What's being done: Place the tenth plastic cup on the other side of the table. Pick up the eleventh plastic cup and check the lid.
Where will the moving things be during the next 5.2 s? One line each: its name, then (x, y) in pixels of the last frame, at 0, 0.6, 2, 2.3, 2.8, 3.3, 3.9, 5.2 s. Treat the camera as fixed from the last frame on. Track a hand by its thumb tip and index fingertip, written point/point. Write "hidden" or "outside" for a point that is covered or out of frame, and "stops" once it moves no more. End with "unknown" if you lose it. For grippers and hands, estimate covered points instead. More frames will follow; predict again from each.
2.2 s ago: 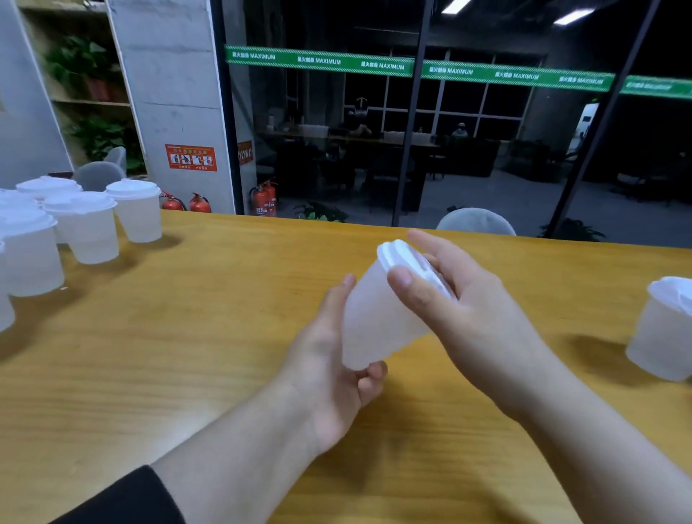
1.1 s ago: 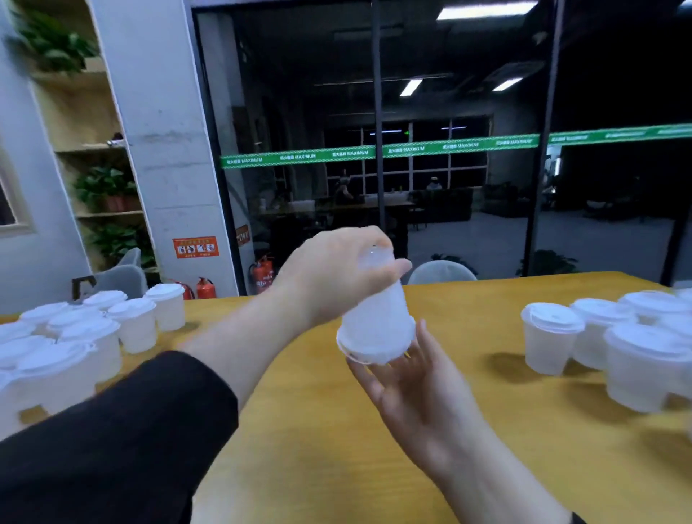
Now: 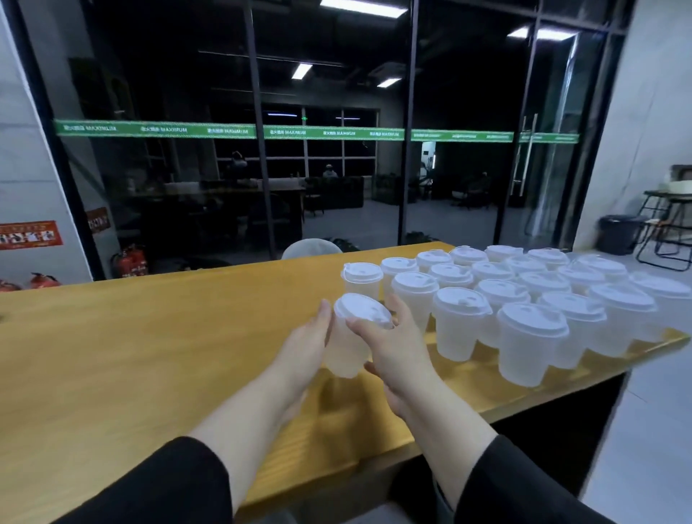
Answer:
translucent plastic cup with white lid: (355, 334) (369, 309) hidden hidden hidden (278, 318) stops
translucent plastic cup with white lid: outside outside outside outside outside (183, 348) stops
left hand: (329, 301)/(356, 314) (339, 290)/(352, 304) outside outside outside (124, 296)/(132, 311) (143, 309)/(165, 308) (145, 311)/(168, 310)
right hand: (347, 312)/(374, 287) (393, 297)/(380, 306) outside outside outside (163, 359)/(176, 319) (180, 337)/(179, 328) (169, 324)/(175, 321)

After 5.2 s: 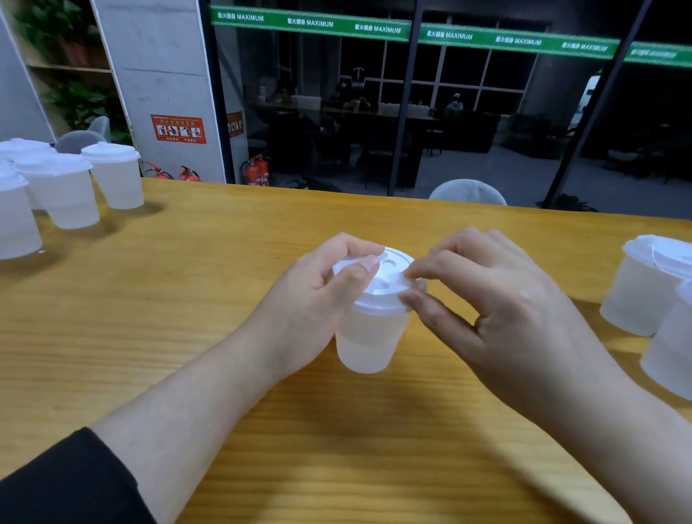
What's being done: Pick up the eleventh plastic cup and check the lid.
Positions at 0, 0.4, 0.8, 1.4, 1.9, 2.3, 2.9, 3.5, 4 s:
translucent plastic cup with white lid: (373, 312) (370, 312) (357, 302) (377, 282) (372, 285) (377, 263) (374, 262) (437, 196) hidden
left hand: (377, 256)/(393, 258) (373, 254)/(390, 255) (279, 215)/(322, 241) (355, 252)/(383, 280) (357, 267)/(386, 295) (344, 224)/(358, 262) (345, 226)/(342, 257) (386, 78)/(387, 157) unknown
right hand: (414, 290)/(410, 281) (388, 305)/(408, 276) (333, 318)/(347, 225) (366, 270)/(370, 201) (360, 267)/(364, 202) (386, 225)/(387, 182) (398, 206)/(397, 200) (599, 137)/(511, 130) unknown

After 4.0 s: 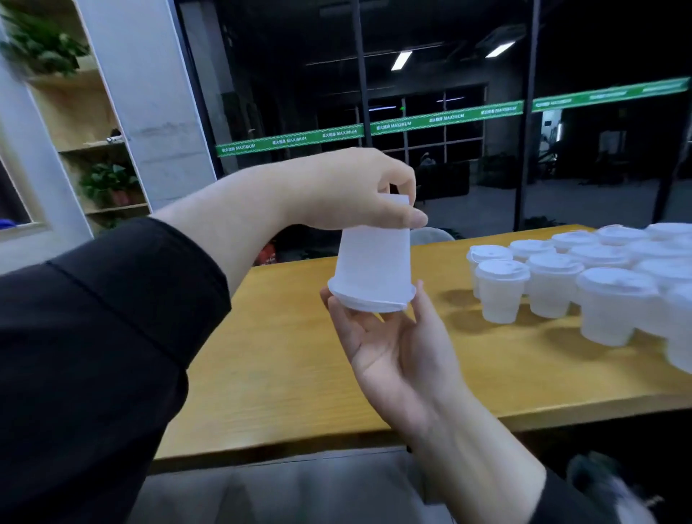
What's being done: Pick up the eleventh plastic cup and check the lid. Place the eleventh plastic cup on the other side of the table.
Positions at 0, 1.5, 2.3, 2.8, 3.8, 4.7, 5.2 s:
translucent plastic cup with white lid: (374, 259) (548, 312) hidden hidden hidden hidden hidden
translucent plastic cup with white lid: (130, 309) (130, 309) (130, 309) (130, 309) (234, 295) (323, 309) (325, 309)
left hand: (425, 213)/(407, 214) (517, 285)/(539, 298) (186, 300)/(198, 304) (115, 310)/(112, 314) (198, 277)/(213, 291) (311, 282)/(323, 280) (311, 286)/(328, 285)
right hand: (413, 274)/(358, 269) (569, 298)/(578, 291) (274, 280)/(265, 283) (158, 300)/(155, 302) (225, 304)/(235, 283) (339, 308)/(340, 298) (334, 285)/(337, 291)

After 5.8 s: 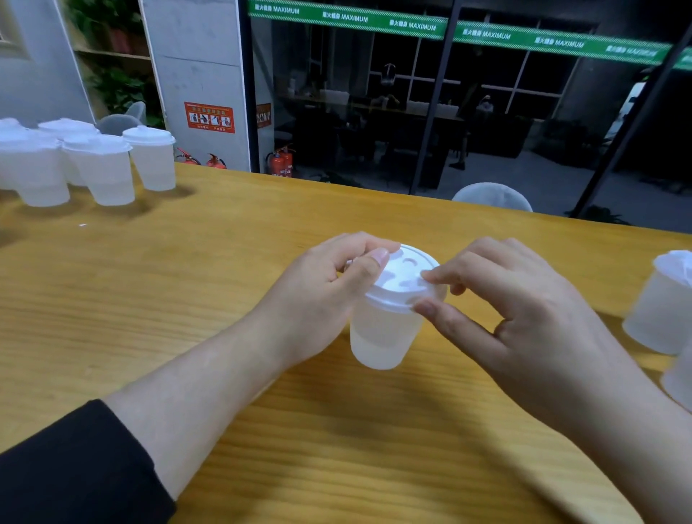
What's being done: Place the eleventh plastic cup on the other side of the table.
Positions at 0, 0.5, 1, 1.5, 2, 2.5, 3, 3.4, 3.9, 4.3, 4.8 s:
translucent plastic cup with white lid: (389, 308) (386, 309) (386, 302) (400, 251) (389, 261) (394, 264) (380, 256) (414, 192) (663, 263) hidden hidden
left hand: (378, 250)/(403, 253) (381, 248)/(404, 252) (329, 197)/(358, 214) (375, 230)/(410, 259) (359, 227)/(377, 255) (376, 229)/(399, 261) (353, 221)/(367, 251) (414, 84)/(373, 134) outside unknown
right hand: (426, 300)/(425, 282) (415, 293)/(428, 294) (375, 287)/(386, 210) (389, 221)/(414, 176) (387, 220)/(403, 171) (400, 236)/(398, 187) (405, 214)/(424, 181) (494, 213)/(429, 201) (650, 333)/(513, 273) outside/(680, 323) unknown

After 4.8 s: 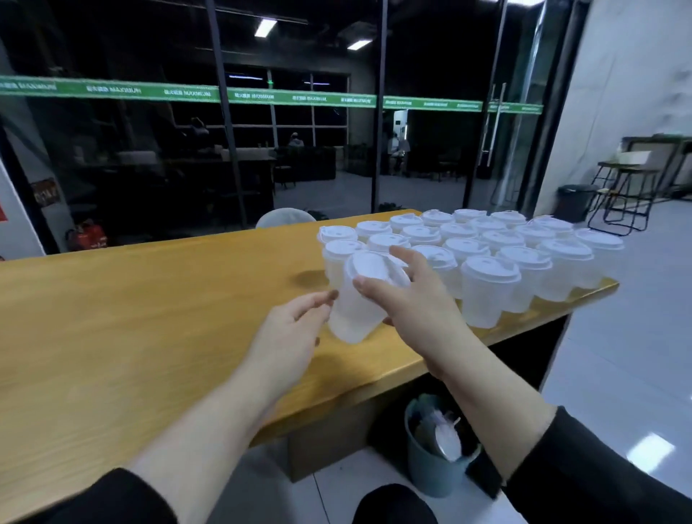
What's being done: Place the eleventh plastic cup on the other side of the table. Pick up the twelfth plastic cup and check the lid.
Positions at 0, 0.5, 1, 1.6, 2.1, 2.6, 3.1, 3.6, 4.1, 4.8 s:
translucent plastic cup with white lid: (364, 296) (442, 309) (444, 304) hidden hidden hidden hidden hidden hidden hidden
translucent plastic cup with white lid: hidden hidden hidden outside outside outside outside (84, 307) (81, 308) (79, 311)
left hand: (322, 304)/(344, 293) (422, 307)/(439, 305) (408, 305)/(415, 301) outside outside outside outside (15, 268)/(57, 275) (70, 280)/(85, 274) (53, 274)/(88, 273)
right hand: (355, 272)/(388, 237) (445, 289)/(469, 264) (498, 285)/(494, 276) (31, 277)/(21, 290) outside outside outside (132, 298)/(128, 282) (114, 279)/(102, 280) (97, 285)/(100, 282)

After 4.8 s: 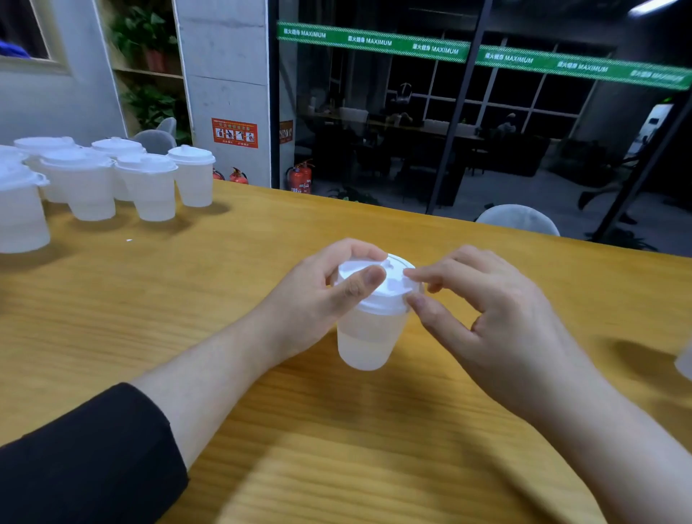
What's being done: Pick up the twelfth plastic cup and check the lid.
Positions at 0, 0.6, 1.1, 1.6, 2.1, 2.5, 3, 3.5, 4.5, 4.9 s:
translucent plastic cup with white lid: (373, 313) (367, 312) (371, 299) (407, 285) (397, 293) (398, 284) (391, 267) (408, 258) hidden outside
left hand: (385, 259)/(392, 256) (375, 254)/(389, 249) (335, 231)/(368, 269) (391, 257)/(412, 279) (389, 265)/(407, 297) (384, 252)/(401, 282) (360, 237)/(364, 264) (384, 212)/(375, 239) unknown
right hand: (417, 289)/(407, 278) (412, 283)/(410, 272) (349, 305)/(363, 232) (400, 262)/(398, 207) (392, 261)/(387, 217) (407, 247)/(408, 189) (409, 235)/(414, 207) (477, 226)/(428, 229) unknown

